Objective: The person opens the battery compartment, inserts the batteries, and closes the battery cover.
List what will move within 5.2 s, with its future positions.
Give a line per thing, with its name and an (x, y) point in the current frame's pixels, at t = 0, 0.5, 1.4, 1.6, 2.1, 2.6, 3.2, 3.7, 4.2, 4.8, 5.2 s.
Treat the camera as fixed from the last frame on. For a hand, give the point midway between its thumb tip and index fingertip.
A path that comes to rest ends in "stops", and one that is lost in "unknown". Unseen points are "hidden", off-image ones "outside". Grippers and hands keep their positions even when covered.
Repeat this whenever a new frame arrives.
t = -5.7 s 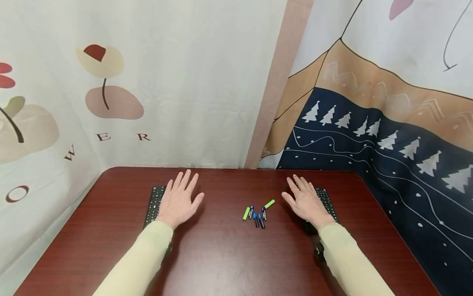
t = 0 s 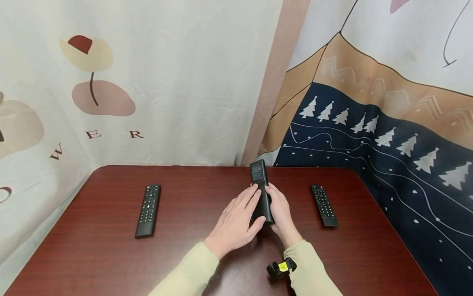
black battery cover: (262, 207) (260, 205) (257, 208) (256, 209) (256, 206) (254, 209) (245, 205) (235, 207) (224, 208) (210, 211) (208, 212)
left hand: (255, 204) (255, 203) (256, 214) (255, 214) (249, 203) (246, 203) (237, 199) (228, 200) (216, 201) (203, 203) (201, 205)

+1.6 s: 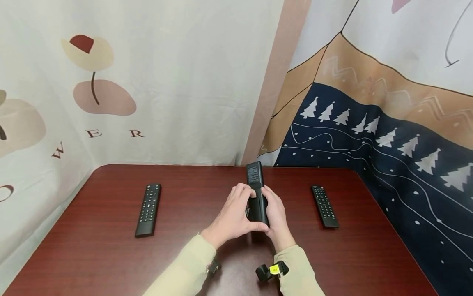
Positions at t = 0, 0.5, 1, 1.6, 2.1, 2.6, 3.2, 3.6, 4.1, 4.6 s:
black remote control with white buttons: (256, 194) (258, 195) (259, 196) (258, 194) (265, 191) (266, 192) (265, 193) (268, 195) stops
black battery cover: (256, 209) (256, 206) (254, 209) (246, 205) (235, 207) (224, 208) (210, 210) (208, 212) (206, 213) (204, 215)
left hand: (256, 214) (249, 203) (246, 203) (237, 199) (228, 200) (217, 201) (203, 203) (201, 205) (199, 206) (197, 208)
right hand: (254, 185) (257, 186) (256, 186) (254, 184) (260, 181) (261, 182) (261, 182) (263, 184) stops

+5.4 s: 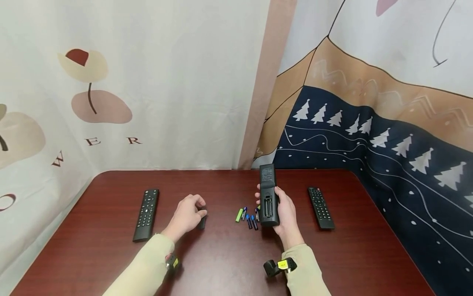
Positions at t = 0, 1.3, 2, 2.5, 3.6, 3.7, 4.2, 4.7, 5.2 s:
green battery: (239, 215) (239, 215) (239, 215) (240, 214) (238, 213) (237, 213) (235, 212) (241, 207) (246, 207)
left hand: (198, 210) (226, 214) (233, 213) (235, 212) (234, 215) (234, 215) (231, 213) (236, 208) (242, 204)

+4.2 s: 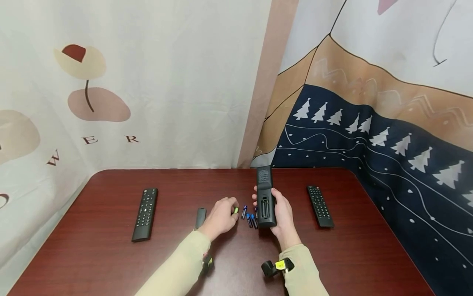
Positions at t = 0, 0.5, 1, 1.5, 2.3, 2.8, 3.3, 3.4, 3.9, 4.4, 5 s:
green battery: (236, 211) (241, 207) (247, 206) (252, 205) (256, 205) (259, 206) (260, 208) (260, 208) (262, 209) (263, 209) (265, 210)
left hand: (231, 212) (236, 207) (242, 203) (247, 202) (251, 201) (254, 203) (254, 205) (255, 206) (259, 213) (260, 216) (262, 216)

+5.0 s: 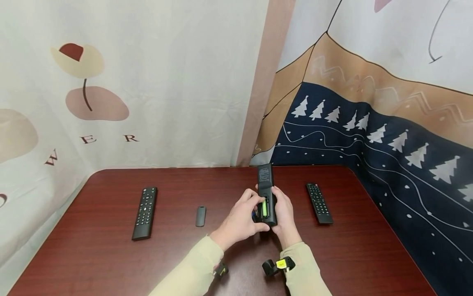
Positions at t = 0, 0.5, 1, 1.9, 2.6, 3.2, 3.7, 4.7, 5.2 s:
black remote control with white buttons: (267, 195) (269, 195) (270, 195) (276, 195) (279, 194) stops
green battery: (265, 207) (267, 206) (268, 206) (273, 206) (277, 204) stops
right hand: (262, 185) (264, 184) (266, 185) (271, 185) (276, 183) stops

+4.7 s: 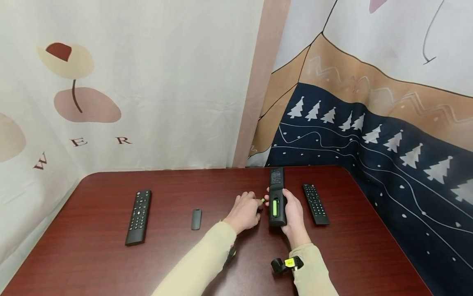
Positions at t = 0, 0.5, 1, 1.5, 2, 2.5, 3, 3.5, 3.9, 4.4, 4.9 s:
green battery: (262, 201) (263, 203) (263, 204) (259, 206) (255, 208) (255, 208) (260, 209) (264, 206) (268, 206) stops
left hand: (254, 214) (252, 211) (252, 207) (250, 196) (248, 194) (251, 198) (256, 203) (259, 206) (264, 207) stops

